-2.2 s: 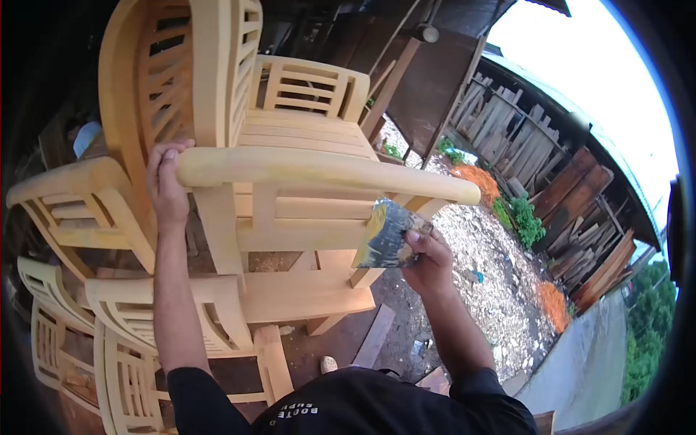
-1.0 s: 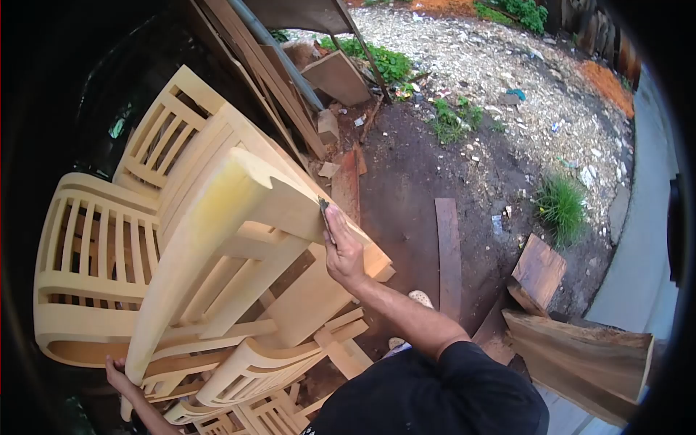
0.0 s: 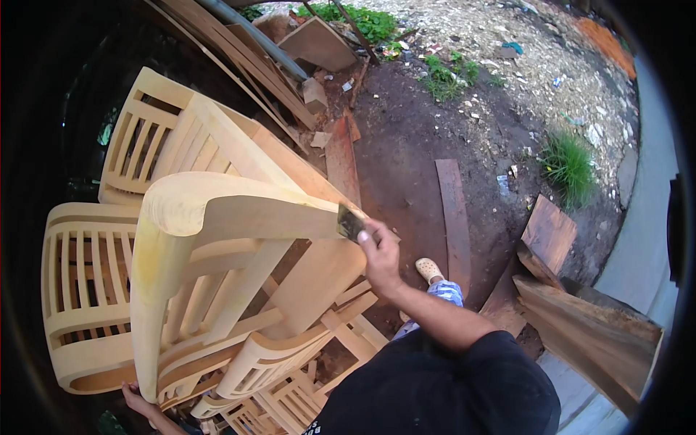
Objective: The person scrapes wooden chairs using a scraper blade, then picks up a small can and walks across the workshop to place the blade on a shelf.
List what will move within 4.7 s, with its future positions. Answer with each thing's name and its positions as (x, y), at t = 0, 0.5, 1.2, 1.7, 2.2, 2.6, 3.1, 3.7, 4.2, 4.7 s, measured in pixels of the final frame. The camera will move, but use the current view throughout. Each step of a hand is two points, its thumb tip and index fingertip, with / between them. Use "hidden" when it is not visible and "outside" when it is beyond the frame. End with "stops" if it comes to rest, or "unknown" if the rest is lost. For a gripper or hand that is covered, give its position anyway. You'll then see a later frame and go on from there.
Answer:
metal scraper blade with yellow putty: (351, 224) (334, 213) (364, 221) (324, 219) (328, 231) (369, 222) (346, 209) (327, 200) (324, 202) (319, 317)
left hand: (121, 383)/(131, 388) (122, 383)/(131, 389) (122, 384)/(132, 387) (123, 384)/(132, 387) (122, 383)/(131, 388) (123, 384)/(131, 387) (123, 384)/(133, 387) (125, 385)/(134, 387) (127, 384)/(134, 382) (150, 418)/(148, 414)
right hand: (362, 237)/(361, 221) (345, 211)/(338, 216) (377, 217)/(373, 218) (335, 243)/(330, 223) (344, 252)/(336, 232) (382, 216)/(376, 207) (349, 195)/(343, 193) (326, 183)/(327, 182) (330, 176)/(321, 168) (318, 301)/(310, 295)

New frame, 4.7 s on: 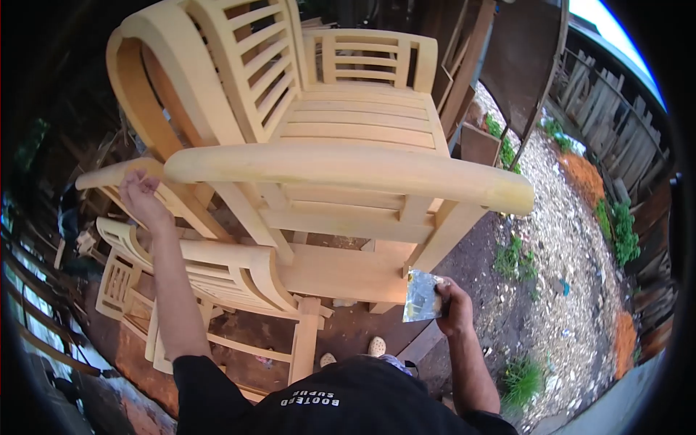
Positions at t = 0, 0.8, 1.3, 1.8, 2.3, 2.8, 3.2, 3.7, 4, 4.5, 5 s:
metal scraper blade with yellow putty: (423, 296) (240, 265) (206, 229) (204, 211) (204, 208) (198, 208) (205, 203) (220, 224) (204, 214) (207, 213) (213, 206)
left hand: (132, 179)/(135, 173) (252, 287)/(244, 267) (210, 238)/(212, 229) (212, 216)/(201, 212) (217, 212)/(200, 207) (213, 205)/(191, 203) (221, 204)/(195, 199) (232, 228)/(211, 218) (216, 220)/(197, 208) (217, 216)/(197, 203) (222, 211)/(208, 201)
right hand: (442, 287)/(433, 279) (263, 265)/(262, 265) (327, 271)/(323, 259) (365, 282)/(363, 273) (371, 284)/(368, 276) (374, 282)/(369, 275) (372, 280)/(366, 273) (368, 279)/(363, 272) (369, 281)/(365, 275) stops

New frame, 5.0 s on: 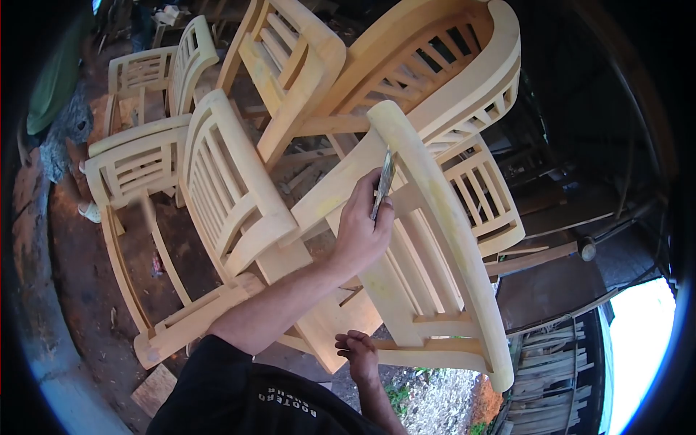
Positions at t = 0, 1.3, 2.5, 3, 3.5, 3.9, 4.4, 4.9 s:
metal scraper blade with yellow putty: (383, 184) (373, 195) (344, 296) (377, 333) (428, 371) (465, 366) (471, 366) (478, 369)
left hand: (386, 199)/(381, 173) (377, 210)/(375, 188) (340, 296)/(343, 291) (370, 327)/(372, 327) (400, 367)/(404, 355) (505, 324)/(521, 306) (490, 320)/(496, 299) (489, 318)/(496, 298)
right hand: (351, 341)/(349, 333) (349, 344)/(348, 338) (332, 351)/(332, 345) (363, 355)/(371, 346) (420, 377)/(430, 372) (455, 366)/(470, 371) (462, 364)/(477, 372) (470, 363)/(487, 374)

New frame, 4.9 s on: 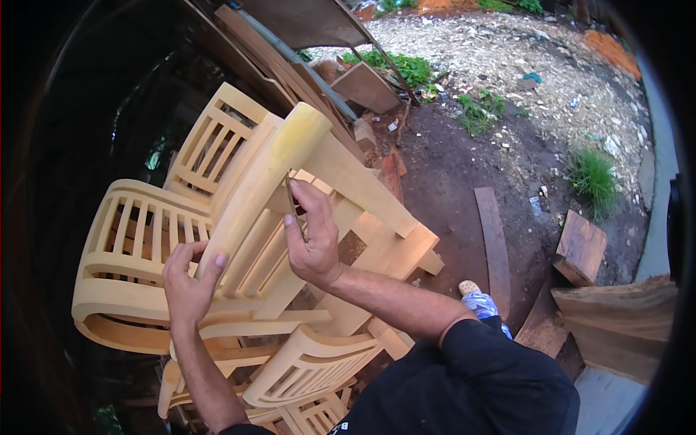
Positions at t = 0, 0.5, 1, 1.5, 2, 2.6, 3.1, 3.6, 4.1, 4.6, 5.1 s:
metal scraper blade with yellow putty: (294, 204) (277, 220) (304, 199) (306, 216) (310, 197) (280, 209) (312, 207) (287, 207) (317, 228) (326, 209) (320, 206)
right hand: (293, 218)/(295, 185) (274, 227)/(275, 199) (301, 206)/(301, 180) (310, 232)/(305, 206) (309, 205)/(308, 184) (274, 213)/(280, 192) (306, 216)/(310, 194) (292, 222)/(290, 205) (323, 214)/(315, 204) (332, 187)/(318, 187) (328, 187)/(322, 187)

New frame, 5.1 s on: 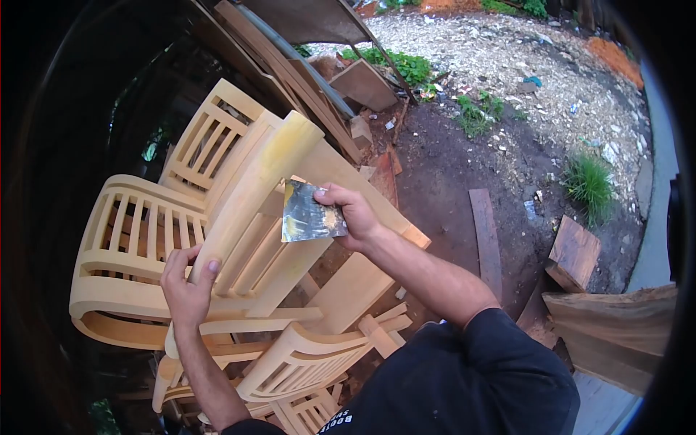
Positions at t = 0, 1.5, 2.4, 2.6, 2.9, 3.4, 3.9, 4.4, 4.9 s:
metal scraper blade with yellow putty: (311, 212) (375, 177) (374, 199) (327, 188) (310, 180) (309, 189) (319, 176) (315, 187) (323, 179)
left hand: (215, 260)/(202, 250) (214, 261)/(197, 250) (212, 267)/(193, 261) stops
right hand: (319, 193)/(314, 193) (385, 166)/(383, 160) (381, 206)/(381, 195) (345, 199)/(322, 193) (331, 196)/(305, 189) (323, 197)/(302, 184) (336, 197)/(315, 185) (325, 191)/(305, 183) (338, 197)/(318, 189)

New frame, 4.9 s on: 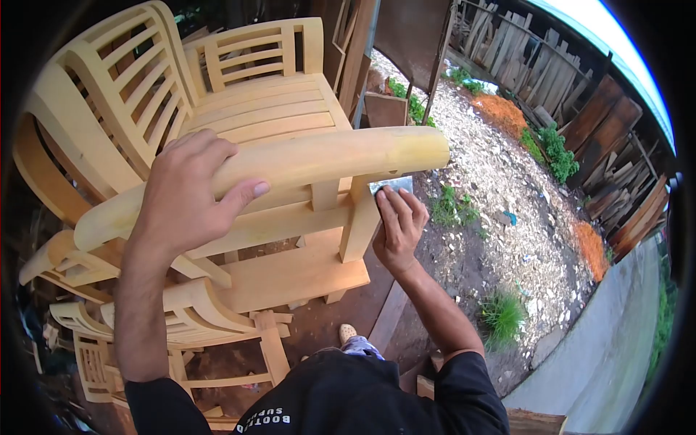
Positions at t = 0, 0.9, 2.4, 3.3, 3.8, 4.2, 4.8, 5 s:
metal scraper blade with yellow putty: (391, 189) (391, 296) (273, 341) (270, 250) (255, 261) (254, 253) (274, 273) (280, 260)
left hand: (251, 188)/(228, 153) (246, 307)/(244, 298) (333, 424)/(332, 427) (257, 391)/(256, 390) (267, 383)/(267, 383) (258, 390)/(259, 389) (261, 403)/(262, 401) (260, 397)/(263, 396)
right hand: (389, 212)/(383, 193) (399, 302)/(391, 290) (278, 331)/(261, 330) (278, 258)/(267, 243) (260, 265)/(248, 248) (258, 262)/(246, 244) (281, 278)/(269, 264) (281, 262)/(282, 251)

